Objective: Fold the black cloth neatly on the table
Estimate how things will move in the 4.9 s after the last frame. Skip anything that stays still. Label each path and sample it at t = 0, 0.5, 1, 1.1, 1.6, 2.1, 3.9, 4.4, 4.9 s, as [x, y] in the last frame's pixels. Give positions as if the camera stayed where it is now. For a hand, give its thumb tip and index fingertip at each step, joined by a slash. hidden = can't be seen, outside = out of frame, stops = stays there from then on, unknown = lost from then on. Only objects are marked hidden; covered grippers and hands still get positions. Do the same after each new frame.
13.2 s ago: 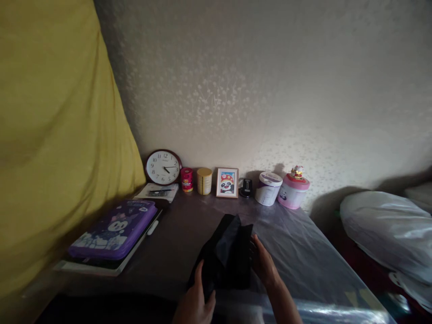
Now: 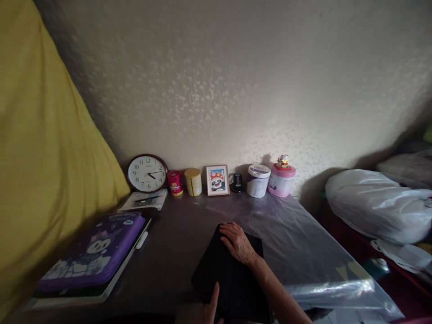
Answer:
black umbrella-like cloth: [228, 274] [227, 273] [218, 267] [217, 266] [216, 267] [215, 268] [210, 266] [210, 267] [215, 269]
right hand: [222, 238]/[218, 233] [221, 232]/[217, 231] [242, 227]/[235, 225] [245, 231]/[238, 229] [249, 259]/[238, 259] [224, 236]/[219, 237] [212, 248]/[207, 247] [209, 239]/[204, 236] [236, 229]/[231, 227]

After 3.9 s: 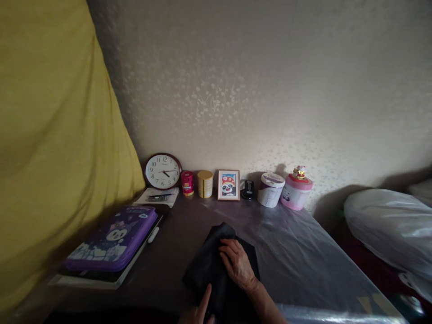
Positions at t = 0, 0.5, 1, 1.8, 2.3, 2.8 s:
right hand: [223, 253]/[218, 252] [219, 243]/[214, 239] [247, 237]/[242, 234] [264, 279]/[252, 274] [237, 255]/[228, 254] [215, 244]/[208, 246]

